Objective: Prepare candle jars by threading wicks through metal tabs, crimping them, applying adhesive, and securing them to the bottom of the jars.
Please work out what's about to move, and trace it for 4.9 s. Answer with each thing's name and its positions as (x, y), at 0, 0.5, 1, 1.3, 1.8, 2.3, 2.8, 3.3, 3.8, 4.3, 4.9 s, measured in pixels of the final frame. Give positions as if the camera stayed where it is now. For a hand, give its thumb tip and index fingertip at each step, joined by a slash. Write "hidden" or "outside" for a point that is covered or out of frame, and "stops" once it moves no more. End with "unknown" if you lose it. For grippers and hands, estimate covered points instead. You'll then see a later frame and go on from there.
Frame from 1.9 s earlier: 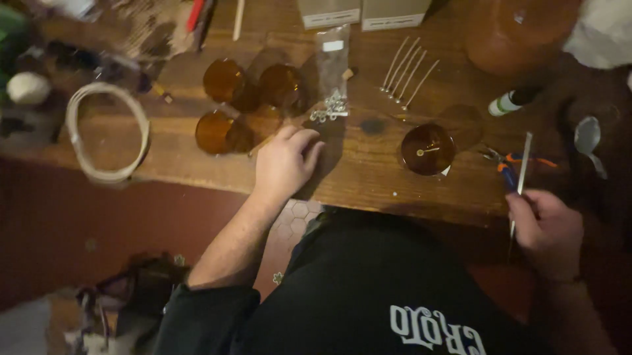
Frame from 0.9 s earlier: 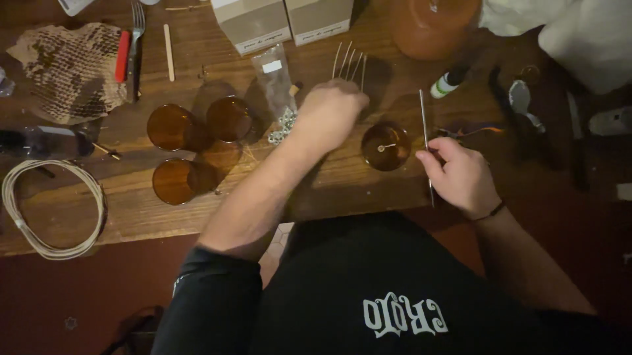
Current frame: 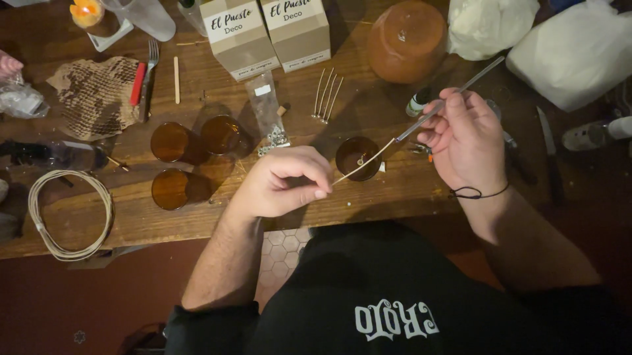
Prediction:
metal straw: (450, 99) (448, 107) (441, 113) (419, 135) (370, 132) (303, 170) (302, 162) (303, 167) (290, 164) (289, 162) (286, 160)
wick with metal tab: (362, 165) (358, 176) (352, 180) (357, 172) (322, 163) (297, 150) (310, 146) (308, 154) (293, 141) (293, 134) (290, 131)
glue bottle with green label: (420, 102) (420, 102) (420, 102) (420, 102) (420, 103) (421, 104) (422, 83) (387, 78) (330, 79) (303, 79) (295, 78)
left hand: (330, 195)/(329, 193) (327, 206)/(327, 205) (323, 202)/(326, 200) (341, 179)/(347, 163) (324, 174)/(359, 150) (298, 174)/(304, 152) (301, 168)/(313, 153) (297, 168)/(314, 155) (288, 154)/(300, 153) (285, 147)/(299, 147) (281, 144)/(297, 143)
right hand: (454, 96)/(445, 93) (452, 104)/(444, 101) (442, 114)/(434, 110) (428, 132)/(419, 128) (416, 116)/(391, 121) (410, 124)/(430, 95) (427, 100)/(425, 65) (394, 81)/(373, 49) (331, 85)/(313, 51) (301, 80)/(288, 67) (292, 78)/(284, 74)

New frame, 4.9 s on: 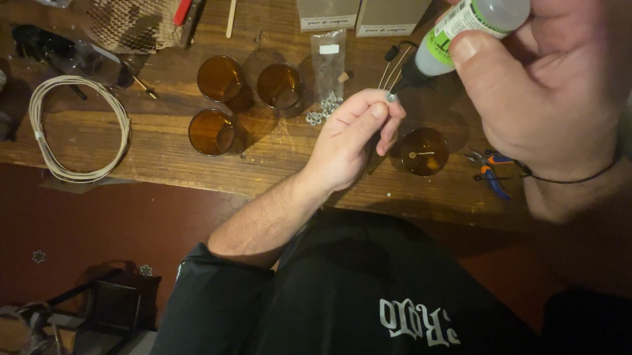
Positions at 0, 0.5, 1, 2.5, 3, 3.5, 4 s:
glue bottle with green label: (462, 34) (459, 36) (463, 37) (482, 39) (484, 41) stops
right hand: (462, 32)/(454, 24) (459, 35)/(452, 7) (459, 30)/(455, 15) (504, 31)/outside (502, 33)/(503, 9) (496, 35)/(500, 15) (499, 36)/(500, 7)

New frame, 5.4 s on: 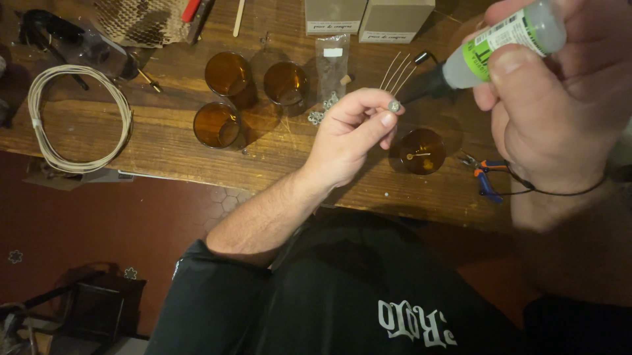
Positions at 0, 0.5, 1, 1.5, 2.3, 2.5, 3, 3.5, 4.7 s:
metal straw: hidden hidden hidden hidden hidden (476, 185) (485, 163) (483, 170) (452, 214)
wick with metal tab: (394, 106) (394, 108) (393, 106) (389, 96) (427, 117) (474, 143) (505, 121) (478, 123) (418, 171)
glue bottle with green label: (492, 49) (484, 55) (541, 51) (548, 64) (507, 106) stops
amber glass jar: (421, 151) (421, 151) (421, 151) (421, 151) (421, 151) (421, 151) (421, 151) (421, 151) (415, 114)
left hand: (393, 119)/(396, 109) (392, 119)/(394, 111) (393, 119)/(393, 107) (385, 111)/(381, 101) (426, 137)/(419, 127) (472, 166)/(469, 151) (509, 160)/(515, 127) (416, 185)/(405, 107) (417, 123)/(408, 86)
right hand: (503, 51)/(510, 18) (487, 51)/(490, 29) (571, 50)/(548, 27) (531, 91)/(561, 63) (541, 152)/(539, 144) (444, 207)/(450, 194) (458, 184)/(456, 179) (474, 187)/(483, 177) (463, 236)/(456, 226)

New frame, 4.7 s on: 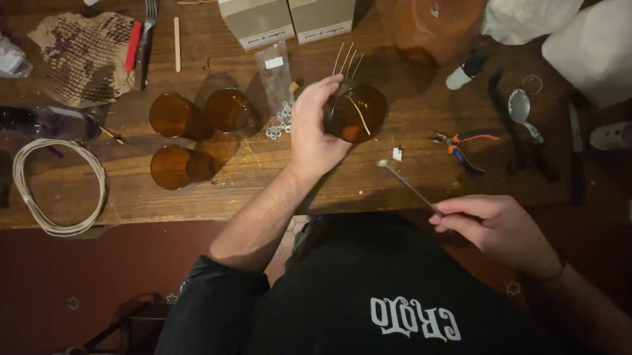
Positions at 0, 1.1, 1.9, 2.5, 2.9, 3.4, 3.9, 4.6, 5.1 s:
metal straw: (427, 201) (408, 202) (403, 206) (403, 202) (395, 193) (393, 189) (395, 183) (399, 143) (391, 137)
wick with metal tab: (383, 164) (362, 140) (350, 142) (363, 142) (360, 142) (360, 141) (364, 142) (376, 138) (369, 143)
amber glass jar: (355, 112) (372, 133) (366, 133) (365, 132) (365, 132) (364, 132) (367, 132) (372, 137) (374, 142)
left hand: (361, 121)/(338, 87) (365, 134)/(353, 110) (367, 140)/(346, 110) (363, 137)/(345, 109) (362, 137)/(344, 109) (362, 138)/(344, 108) (366, 142)/(349, 110) (376, 161)/(370, 116) (379, 166)/(376, 121)
right hand: (440, 223)/(432, 213) (423, 225)/(408, 224) (421, 231)/(405, 225) (407, 219)/(395, 208) (394, 210)/(383, 199) (389, 207)/(383, 193) (398, 196)/(383, 181) (388, 155)/(382, 130) (383, 144)/(384, 133)

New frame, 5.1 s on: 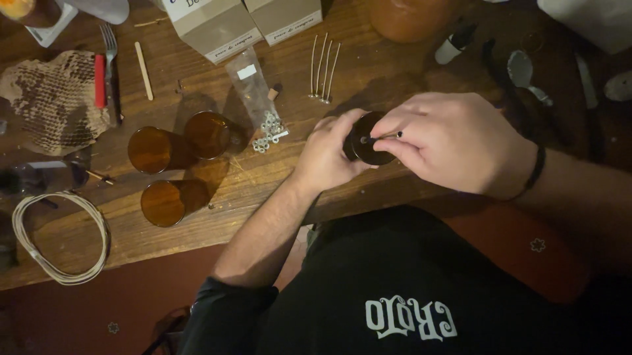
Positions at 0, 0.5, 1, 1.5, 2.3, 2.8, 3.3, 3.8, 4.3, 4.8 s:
metal straw: (385, 137) (386, 138) (385, 139) (383, 138) (383, 138) (380, 138) (382, 133) (387, 126) (403, 96) (413, 105)
left hand: (379, 163)/(367, 115) (379, 163)/(367, 114) (376, 163)/(367, 114) (378, 165)/(368, 114) (379, 166)/(367, 114) (377, 168)/(367, 115) (377, 165)/(368, 116) (376, 169)/(368, 116) (374, 173)/(365, 111) (376, 190)/(362, 101)
right hand: (378, 146)/(377, 134) (381, 144)/(379, 136) (381, 143)/(379, 138) (379, 142)/(378, 139) (380, 141)/(377, 139) (376, 142)/(374, 138) (374, 138)/(374, 133) (377, 130)/(378, 124) (386, 106)/(395, 102) (620, 51)/outside

